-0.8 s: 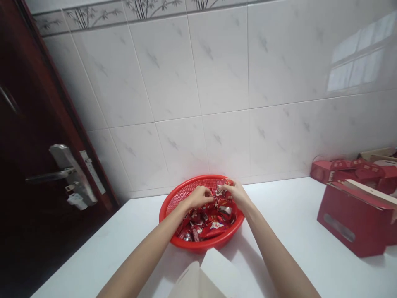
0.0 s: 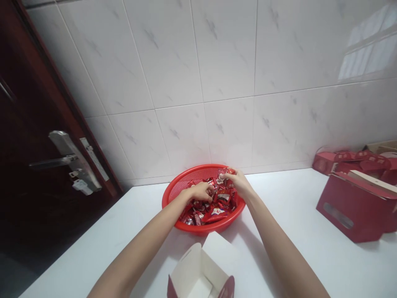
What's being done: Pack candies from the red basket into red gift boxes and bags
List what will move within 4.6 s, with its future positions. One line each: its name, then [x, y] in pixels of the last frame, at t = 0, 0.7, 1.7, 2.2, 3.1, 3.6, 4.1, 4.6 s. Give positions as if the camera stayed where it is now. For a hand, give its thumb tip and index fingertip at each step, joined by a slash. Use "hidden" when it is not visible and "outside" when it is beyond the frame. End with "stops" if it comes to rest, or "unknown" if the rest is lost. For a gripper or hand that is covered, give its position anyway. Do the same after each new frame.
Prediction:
handful of red wrapped candies: [225, 175] [224, 174] [223, 180] [227, 176] [226, 176] [226, 178] [225, 182] [224, 189]
left hand: [209, 202]/[211, 198] [216, 192]/[214, 189] [200, 193]/[195, 191] [194, 181]/[194, 187] [190, 183]/[194, 182] [199, 209]/[198, 198] [195, 191]/[198, 193] [195, 206]/[201, 196]
right hand: [220, 176]/[223, 173] [218, 176]/[221, 172] [212, 184]/[220, 187] [222, 172]/[224, 172] [220, 173]/[224, 174] [220, 178]/[224, 179] [224, 187]/[223, 188] [225, 196]/[223, 192]

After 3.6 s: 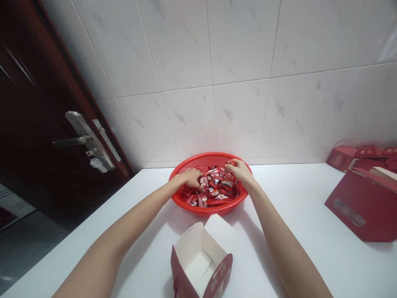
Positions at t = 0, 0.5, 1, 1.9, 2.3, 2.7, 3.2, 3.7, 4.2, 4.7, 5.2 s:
handful of red wrapped candies: [231, 166] [229, 170] [228, 177] [227, 176] [226, 175] [230, 166] [229, 166] [229, 166] [226, 167] [226, 166] [223, 161]
left hand: [203, 193]/[202, 183] [199, 176]/[202, 178] [199, 190]/[205, 182] [202, 172]/[206, 163] [202, 174]/[199, 173] [198, 169]/[200, 163] [195, 184]/[196, 182] [197, 194]/[200, 175] [197, 187]/[205, 174] [204, 169]/[206, 171] [212, 165]/[215, 162]
right hand: [225, 166]/[229, 166] [228, 174]/[227, 175] [229, 183]/[227, 179] [226, 185]/[224, 184] [223, 182]/[220, 181] [226, 166]/[221, 166] [223, 167]/[219, 166] [224, 168]/[219, 165] [220, 169]/[214, 167] [220, 167]/[214, 166] [224, 155]/[220, 154]

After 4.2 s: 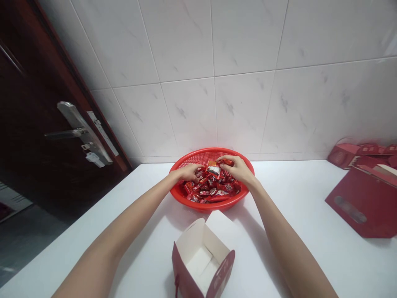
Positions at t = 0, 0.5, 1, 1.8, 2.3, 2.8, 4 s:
red gift box with cord handle: [203, 258] [203, 258] [203, 258] [203, 258] [202, 271] [198, 275] hidden
handful of red wrapped candies: [226, 163] [227, 162] [225, 156] [218, 167] [218, 224] [207, 264] [193, 272]
left hand: [197, 182]/[205, 170] [204, 165]/[206, 167] [214, 161]/[216, 158] [197, 185]/[205, 167] [182, 262]/[184, 258] [173, 271]/[199, 258] unknown
right hand: [221, 165]/[215, 163] [220, 163]/[215, 161] [225, 150]/[221, 149] [214, 171]/[211, 160] [211, 237]/[214, 226] [214, 279]/[209, 284] [206, 273]/[203, 278]

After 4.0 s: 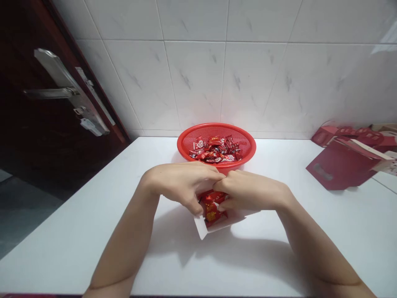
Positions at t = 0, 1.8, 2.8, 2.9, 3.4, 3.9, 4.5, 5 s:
red gift box with cord handle: hidden [213, 201] [214, 204] [216, 204] [231, 213] [230, 215] [220, 211] [220, 205]
right hand: [224, 206]/[221, 209] [234, 209]/[240, 207] [236, 214]/[237, 215] [237, 214]/[242, 217] [239, 197]/[247, 201] [245, 188]/[241, 186] [237, 208]/[231, 178] [229, 225]/[228, 175]

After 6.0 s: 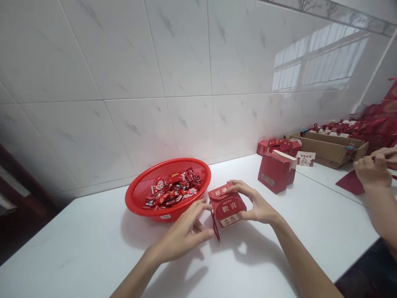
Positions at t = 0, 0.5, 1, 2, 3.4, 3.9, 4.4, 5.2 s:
red gift box with cord handle: [228, 205] [245, 194] [281, 176] stops
red gift bag with oval window: hidden hidden hidden hidden hidden hidden outside [173, 264]
left hand: [213, 232]/[214, 215] [222, 252]/[228, 246] [220, 250]/[226, 251] [221, 248]/[229, 253] unknown
right hand: [236, 215]/[227, 194] [259, 192]/[249, 181] [217, 219]/[208, 208] [260, 184]/[258, 177] outside outside outside/[172, 287] [185, 279]/[177, 239]

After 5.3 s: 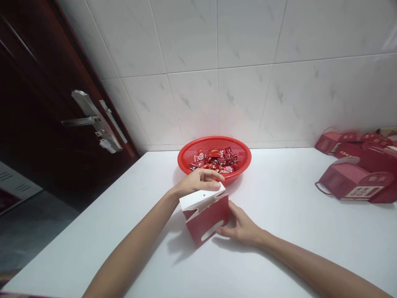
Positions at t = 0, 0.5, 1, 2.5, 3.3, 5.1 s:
left hand: [224, 189]/[223, 184] [216, 163]/[215, 160] [226, 177]/[226, 166] [207, 150]/[203, 143] [212, 162]/[212, 159] unknown
right hand: [215, 232]/[211, 204] [215, 232]/[214, 197] [217, 231]/[213, 198] [216, 230]/[212, 201] [215, 231]/[212, 200] [237, 139]/[241, 139]

